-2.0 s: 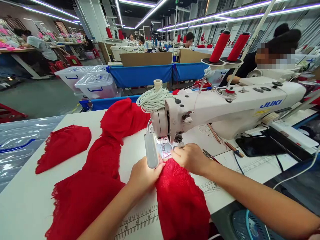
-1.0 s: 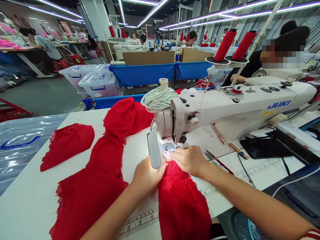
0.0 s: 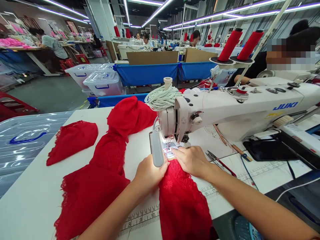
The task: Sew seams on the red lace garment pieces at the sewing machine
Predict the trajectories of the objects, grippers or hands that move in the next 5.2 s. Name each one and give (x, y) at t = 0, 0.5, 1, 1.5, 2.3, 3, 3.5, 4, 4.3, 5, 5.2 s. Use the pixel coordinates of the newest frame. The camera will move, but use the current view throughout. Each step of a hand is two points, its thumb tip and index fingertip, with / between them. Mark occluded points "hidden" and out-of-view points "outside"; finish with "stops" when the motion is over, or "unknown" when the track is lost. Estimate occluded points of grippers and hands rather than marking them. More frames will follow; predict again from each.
red lace garment piece: (183, 203) (184, 203) (183, 203) (184, 198) (185, 194) (183, 198) (183, 199) (182, 216) (181, 211) (182, 215) (182, 216)
left hand: (164, 162)/(164, 166) (164, 162)/(164, 167) (164, 162)/(165, 166) (171, 155)/(168, 160) (178, 157)/(168, 161) (177, 162)/(166, 163) (174, 160)/(168, 164) (174, 184)/(176, 197) (172, 183)/(176, 191) (172, 189)/(177, 197) (172, 190)/(177, 199)
right hand: (179, 155)/(172, 152) (179, 155)/(172, 150) (179, 152)/(173, 148) (174, 163)/(171, 161) (178, 164)/(184, 164) (180, 146)/(181, 150) (189, 139)/(190, 142) (196, 129)/(198, 134) (201, 124)/(205, 131) (194, 129)/(194, 129) (213, 152)/(214, 150)

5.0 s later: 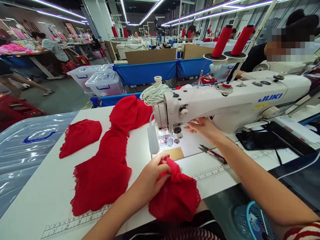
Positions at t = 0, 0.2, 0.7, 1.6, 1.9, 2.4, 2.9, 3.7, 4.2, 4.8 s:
red lace garment piece: (175, 193) (175, 194) (174, 195) (173, 195) (173, 195) (178, 196) (180, 194) (185, 195) (171, 208) (174, 191)
red-handled thread snips: (214, 154) (214, 154) (192, 155) (186, 150) (204, 136) (207, 135) stops
left hand: (167, 174)/(171, 180) (167, 175)/(171, 181) (167, 175)/(171, 179) (167, 175)/(170, 179) (170, 176)/(172, 181) (170, 176)/(170, 183) (171, 174)/(172, 181) (175, 173)/(174, 178) (170, 185)/(170, 190) (162, 160)/(161, 166)
right hand: (186, 122)/(187, 122) (205, 143)/(206, 141) (187, 155)/(188, 157) (180, 148)/(179, 151) (202, 137)/(203, 134) (204, 130)/(198, 127) (226, 192)/(228, 199) (233, 212)/(227, 220) (172, 170)/(168, 182) (170, 165)/(172, 162)

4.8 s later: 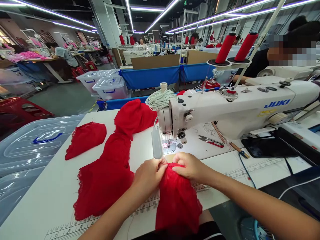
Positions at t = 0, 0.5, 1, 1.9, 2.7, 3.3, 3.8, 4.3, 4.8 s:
red lace garment piece: (178, 199) (177, 184) (177, 184) (177, 183) (177, 183) (179, 183) (181, 180) stops
left hand: (165, 165)/(164, 171) (164, 155)/(164, 159) (164, 153)/(165, 156) (165, 150)/(164, 154) (160, 159)/(163, 148) (169, 167)/(170, 155) (170, 167)/(171, 154) (169, 166)/(170, 153) (170, 163)/(168, 152)
right hand: (174, 170)/(175, 167) (176, 155)/(171, 158) (176, 154)/(170, 158) (179, 154)/(172, 156) (178, 155)/(172, 157) (177, 154)/(170, 153) (179, 153)/(171, 153) (179, 151)/(174, 156) (179, 151)/(178, 159)

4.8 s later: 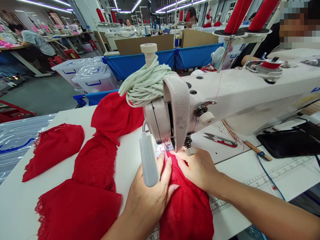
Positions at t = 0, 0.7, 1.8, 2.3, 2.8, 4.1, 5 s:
right hand: (182, 157)/(180, 169) (181, 157)/(171, 155) (181, 157)/(171, 157) (180, 158)/(174, 162) (178, 156)/(178, 158) (182, 156)/(180, 165) (181, 153)/(177, 159)

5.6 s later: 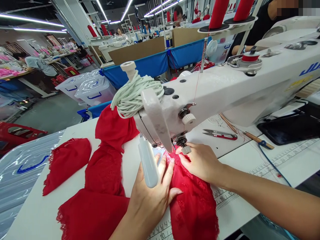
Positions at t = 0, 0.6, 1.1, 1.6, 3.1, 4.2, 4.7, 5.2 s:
red lace garment piece: (193, 199) (193, 198) (192, 198) (184, 196) (186, 195) (190, 197) stops
left hand: (178, 185)/(172, 163) (176, 185)/(173, 165) (176, 180)/(173, 166) (167, 175)/(174, 177) (160, 178)/(172, 164) (189, 197)/(175, 164) (186, 191)/(175, 163) (185, 190)/(174, 161)

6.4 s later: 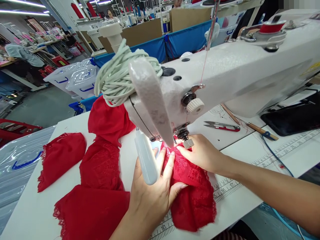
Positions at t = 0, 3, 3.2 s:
red lace garment piece: (191, 187) (184, 184) (183, 183)
left hand: (184, 183)/(173, 154) (165, 158)/(162, 161) (164, 156)/(162, 161)
right hand: (182, 146)/(181, 154) (181, 151)/(178, 142) (178, 153)/(178, 148)

